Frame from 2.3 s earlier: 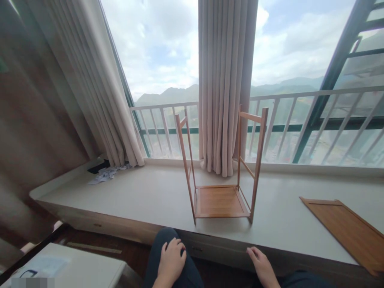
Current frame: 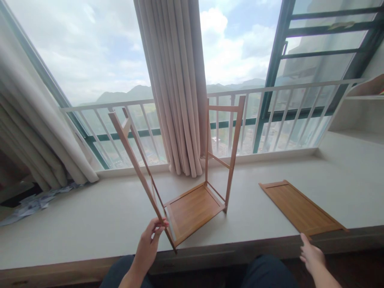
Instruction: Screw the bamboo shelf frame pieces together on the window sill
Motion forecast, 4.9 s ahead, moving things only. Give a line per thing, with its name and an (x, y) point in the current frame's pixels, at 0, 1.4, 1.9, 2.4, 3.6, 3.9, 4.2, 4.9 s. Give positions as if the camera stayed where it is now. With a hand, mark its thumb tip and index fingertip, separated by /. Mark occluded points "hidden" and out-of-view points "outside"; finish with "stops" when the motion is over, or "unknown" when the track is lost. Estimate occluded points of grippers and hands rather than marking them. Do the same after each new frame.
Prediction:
bamboo shelf frame: (192, 210) (185, 204) (185, 205) (185, 206) (194, 219) (202, 220) (209, 223) (207, 239)
bamboo shelf panel: (297, 206) (297, 206) (292, 220) (286, 218) (259, 207) stops
left hand: (162, 226)/(164, 221) (144, 208)/(145, 205) (154, 213)/(155, 215) (148, 215)/(153, 217) (145, 228)/(151, 231) (143, 249)/(153, 254) (149, 259)/(159, 265) (137, 269)/(148, 269)
right hand: (296, 233)/(301, 242) (295, 231)/(301, 238) (287, 241)/(290, 248) (277, 237)/(282, 250) (215, 185)/(217, 190) (209, 168)/(214, 174) (197, 160)/(204, 163) (199, 166)/(204, 171)

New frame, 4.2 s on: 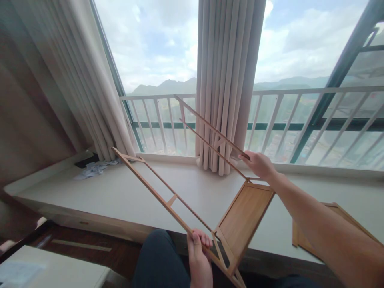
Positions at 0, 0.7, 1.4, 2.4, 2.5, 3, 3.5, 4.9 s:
bamboo shelf frame: (243, 220) (239, 233) (248, 250) (241, 232) (240, 230) (237, 212) (240, 197) (246, 200)
left hand: (194, 233)/(201, 241) (190, 238)/(196, 241) (196, 235)/(200, 245) (205, 236)/(202, 238) (206, 234)/(203, 236) (209, 215)/(206, 219) (224, 210)/(222, 213) (189, 213)/(189, 203)
right hand: (240, 156)/(245, 160) (238, 163)/(243, 169) (236, 174)/(240, 178) (225, 176)/(228, 178) (224, 176)/(227, 177) (238, 170)/(240, 171) unknown

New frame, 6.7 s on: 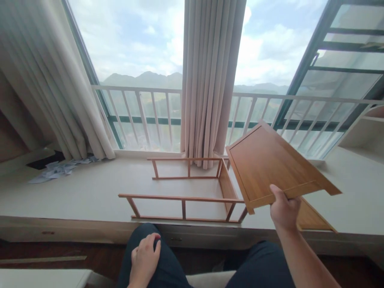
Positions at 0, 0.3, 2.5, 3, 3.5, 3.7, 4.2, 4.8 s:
bamboo shelf panel: (273, 166) (206, 163) (185, 172) (186, 173) (188, 175) (190, 177) (189, 184) (190, 186)
left hand: (157, 241)/(160, 239) (155, 245)/(158, 242) (185, 182)/(186, 178) (188, 185)/(187, 183) (190, 187)/(190, 181) (189, 191)/(190, 189) (144, 210)/(150, 209) outside
right hand: (262, 182)/(262, 182) (211, 170)/(211, 175) (179, 194)/(181, 188) (186, 183)/(184, 183) (185, 181)/(181, 180) (185, 183)/(182, 185) (185, 189)/(185, 191) (186, 193)/(188, 195)

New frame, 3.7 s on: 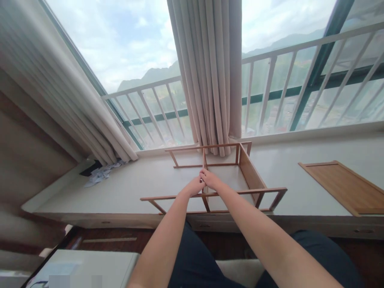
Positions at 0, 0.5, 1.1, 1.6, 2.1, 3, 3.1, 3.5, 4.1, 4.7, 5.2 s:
bamboo shelf panel: (205, 168) (205, 175) (206, 177) (206, 179) (206, 179) (205, 175) (205, 175) (204, 174) (204, 172) stops
small metal screw: hidden hidden hidden hidden hidden hidden outside outside (198, 208) (205, 199) (204, 197)
left hand: (206, 182)/(207, 179) (164, 205)/(170, 203) outside/(90, 286) outside unknown
right hand: (201, 174)/(199, 176) (201, 180)/(202, 182) (203, 184)/(206, 186) (203, 184)/(206, 186) (203, 183)/(206, 185) (201, 180)/(204, 183) (201, 180)/(203, 183) (200, 180)/(202, 183) stops

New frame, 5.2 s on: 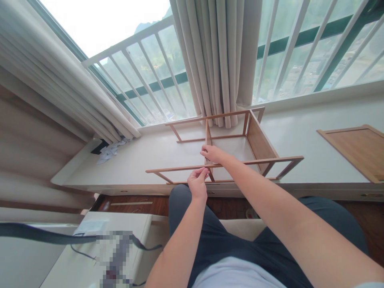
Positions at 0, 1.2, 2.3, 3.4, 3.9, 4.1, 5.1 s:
left hand: (207, 169)/(205, 169) (208, 169)/(206, 170) (205, 169)/(201, 167) (198, 159)/(199, 157) (202, 160)/(204, 150) (202, 159)/(205, 148) (202, 159)/(208, 150)
right hand: (201, 153)/(202, 155) (202, 154)/(203, 155) (203, 153)/(205, 155) (201, 154)/(202, 155) (205, 149)/(201, 143) (205, 148)/(203, 140) (212, 142)/(208, 136)

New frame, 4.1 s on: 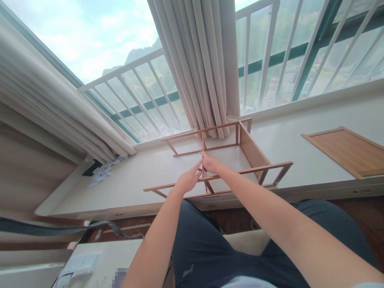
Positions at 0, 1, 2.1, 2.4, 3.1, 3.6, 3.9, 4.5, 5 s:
right hand: (203, 161)/(200, 153) (208, 155)/(204, 149) (206, 187)/(210, 192) (206, 186)/(209, 191) (204, 184)/(206, 191) (202, 184)/(205, 191) (202, 185)/(205, 190) (203, 185)/(205, 188) (203, 183)/(207, 185)

